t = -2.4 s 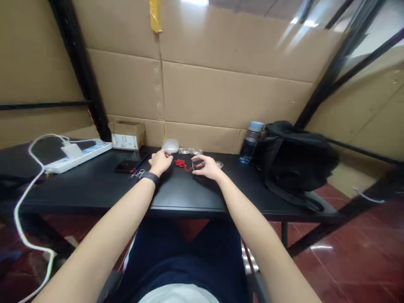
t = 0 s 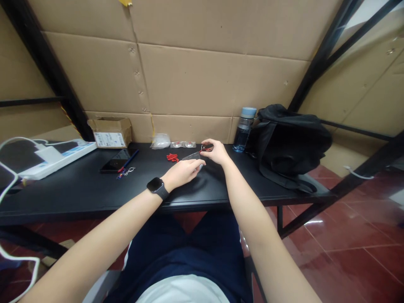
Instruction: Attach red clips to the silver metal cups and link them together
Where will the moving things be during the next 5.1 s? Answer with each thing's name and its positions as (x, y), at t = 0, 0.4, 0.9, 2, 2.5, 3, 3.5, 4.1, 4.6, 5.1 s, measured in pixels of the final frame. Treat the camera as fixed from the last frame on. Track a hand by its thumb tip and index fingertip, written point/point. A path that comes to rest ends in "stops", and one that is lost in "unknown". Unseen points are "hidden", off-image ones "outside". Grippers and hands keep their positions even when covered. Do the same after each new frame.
pair of silver cups with red loops: (206, 148) (207, 147) (205, 159) (203, 160) (200, 160) (195, 159) (194, 158) (192, 154) (193, 159) (195, 162)
left hand: (199, 170)/(206, 166) (197, 171)/(199, 171) (197, 172)/(201, 167) (198, 173)/(203, 171) (197, 173)/(204, 170) (188, 166)/(190, 171) (189, 160)/(190, 161) (186, 155)/(184, 160) (188, 158)/(184, 165) (192, 168)/(193, 163)
right hand: (201, 153)/(202, 144) (202, 152)/(203, 144) (205, 169)/(199, 159) (204, 169)/(202, 161) (201, 161)/(199, 157) (197, 158)/(197, 153) (199, 160)/(199, 158) (200, 157)/(199, 150) (203, 159)/(198, 159) (202, 164)/(197, 162)

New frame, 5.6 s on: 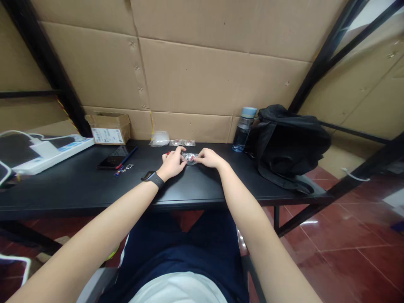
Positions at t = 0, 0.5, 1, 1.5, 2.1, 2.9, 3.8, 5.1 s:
pair of silver cups with red loops: (190, 157) (190, 157) (201, 152) (197, 151) (201, 145) stops
small clear plastic bag: (190, 157) (190, 157) (200, 152) (197, 151) (201, 145) stops
silver metal cup: hidden hidden hidden hidden hidden (211, 155) (211, 151) (186, 146)
left hand: (185, 162)/(186, 151) (185, 161)/(186, 150) (182, 161)/(184, 156) (182, 161)/(184, 156) (161, 145)/(164, 143) (174, 162)/(181, 160) (182, 159)/(181, 161) (181, 145)/(183, 145)
right hand: (194, 160)/(197, 163) (194, 160)/(196, 160) (205, 150)/(206, 153) (200, 155)/(197, 155) (198, 147)/(199, 145) (213, 157)/(208, 150) (211, 152)/(208, 148) (186, 150)/(185, 140)

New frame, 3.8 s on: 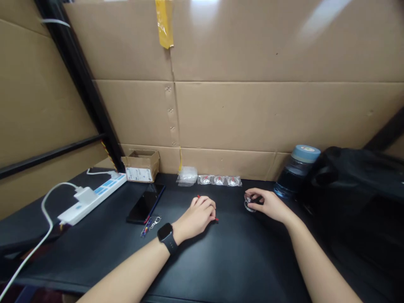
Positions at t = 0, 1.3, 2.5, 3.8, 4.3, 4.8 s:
silver metal cup: (249, 200) (220, 200) (219, 202) (219, 207) (226, 212) (228, 212)
red cord loop: hidden (213, 195) (216, 202) (222, 206) (229, 211) (229, 210)
left hand: (215, 217)/(213, 219) (213, 197)/(215, 196) (214, 201)/(217, 203) (219, 211)/(222, 205) (205, 210)/(209, 207) (210, 206)/(210, 208)
right hand: (250, 205)/(245, 196) (219, 206)/(219, 194) (216, 212)/(219, 194) (230, 203)/(222, 197) (231, 207)/(223, 200) (251, 214)/(243, 198)

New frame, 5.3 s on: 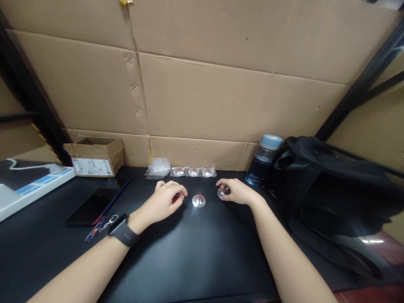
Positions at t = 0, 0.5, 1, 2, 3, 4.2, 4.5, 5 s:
silver metal cup: (222, 191) (222, 191) (203, 188) (195, 191) (190, 194) (190, 194) (186, 196) (183, 198)
left hand: (182, 197)/(186, 198) (187, 196)/(183, 195) (188, 193)/(189, 193) (188, 192)/(190, 192) (185, 192)/(189, 193) (194, 202)/(194, 195) (186, 204)/(193, 194) (190, 199)/(191, 200)
right hand: (223, 199)/(216, 188) (222, 197)/(216, 187) (205, 196)/(199, 182) (189, 202)/(191, 185) (189, 203)/(190, 187) (197, 196)/(190, 191) (199, 194)/(193, 190) (199, 197)/(193, 189)

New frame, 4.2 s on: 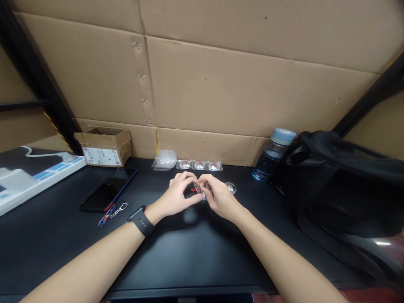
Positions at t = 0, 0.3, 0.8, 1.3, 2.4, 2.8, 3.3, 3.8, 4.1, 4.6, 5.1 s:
silver metal cup: (203, 195) (203, 195) (203, 195) (203, 194) (199, 186) (199, 186) (198, 184) (206, 179) (210, 174) (226, 166) (228, 165)
silver metal cup: (197, 187) (193, 189) (189, 190) (194, 185) (197, 186) (196, 186) (197, 184) (205, 179) (208, 174) (224, 166) (226, 164)
red cord loop: hidden hidden hidden hidden (204, 183) (203, 183) (203, 186) (210, 180) (214, 176) (231, 168) (232, 167)
red cord loop: (198, 186) (199, 187) (196, 190) (190, 182) (192, 183) (193, 183) (192, 184) (200, 180) (204, 176) (220, 166) hidden
small clear plastic bag: hidden hidden hidden hidden hidden hidden hidden hidden (166, 156) (189, 170) (215, 194)
left hand: (201, 194)/(200, 188) (193, 196)/(200, 187) (196, 192)/(198, 192) (191, 183)/(192, 186) (195, 185)/(195, 187) (195, 184)/(195, 186) (196, 184)/(195, 186) (172, 176)/(169, 175) (169, 169)/(169, 164) (182, 177)/(187, 175) (205, 207)/(209, 204)
right hand: (204, 188)/(197, 184) (207, 187)/(201, 182) (206, 190)/(201, 182) (210, 193)/(201, 183) (201, 186)/(203, 176) (199, 186)/(194, 179) (195, 193)/(195, 177) (202, 186)/(201, 173) (207, 181)/(205, 169) (221, 170)/(221, 160) (223, 169)/(221, 158)

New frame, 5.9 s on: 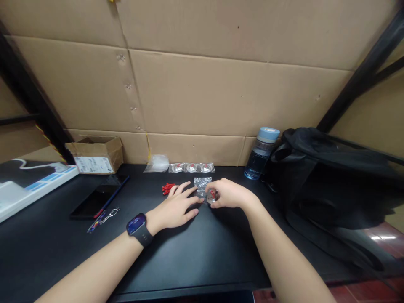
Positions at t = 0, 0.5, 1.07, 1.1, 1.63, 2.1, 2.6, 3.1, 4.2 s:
silver metal cup: (211, 195) (211, 194) (207, 195) (206, 195) (199, 188) (197, 185) stops
silver metal cup: (210, 195) (210, 194) (205, 195) (205, 195) (199, 189) (196, 186) stops
red cord loop: (214, 194) (212, 191) (209, 193) (209, 193) (202, 188) (197, 185) (197, 186) (198, 185) hidden
left hand: (196, 210)/(203, 201) (196, 217)/(205, 206) (197, 218)/(206, 206) (197, 218)/(206, 206) (197, 219)/(206, 207) (194, 210)/(201, 207) (183, 200)/(195, 198) (185, 197)/(194, 188) (188, 201)/(196, 189)
right hand: (213, 206)/(206, 197) (211, 205)/(209, 197) (207, 203)/(203, 196) (207, 202)/(203, 195) (203, 193)/(195, 185) (199, 188)/(196, 182) (206, 191)/(204, 190) (205, 183)/(207, 187) (204, 187)/(198, 183)

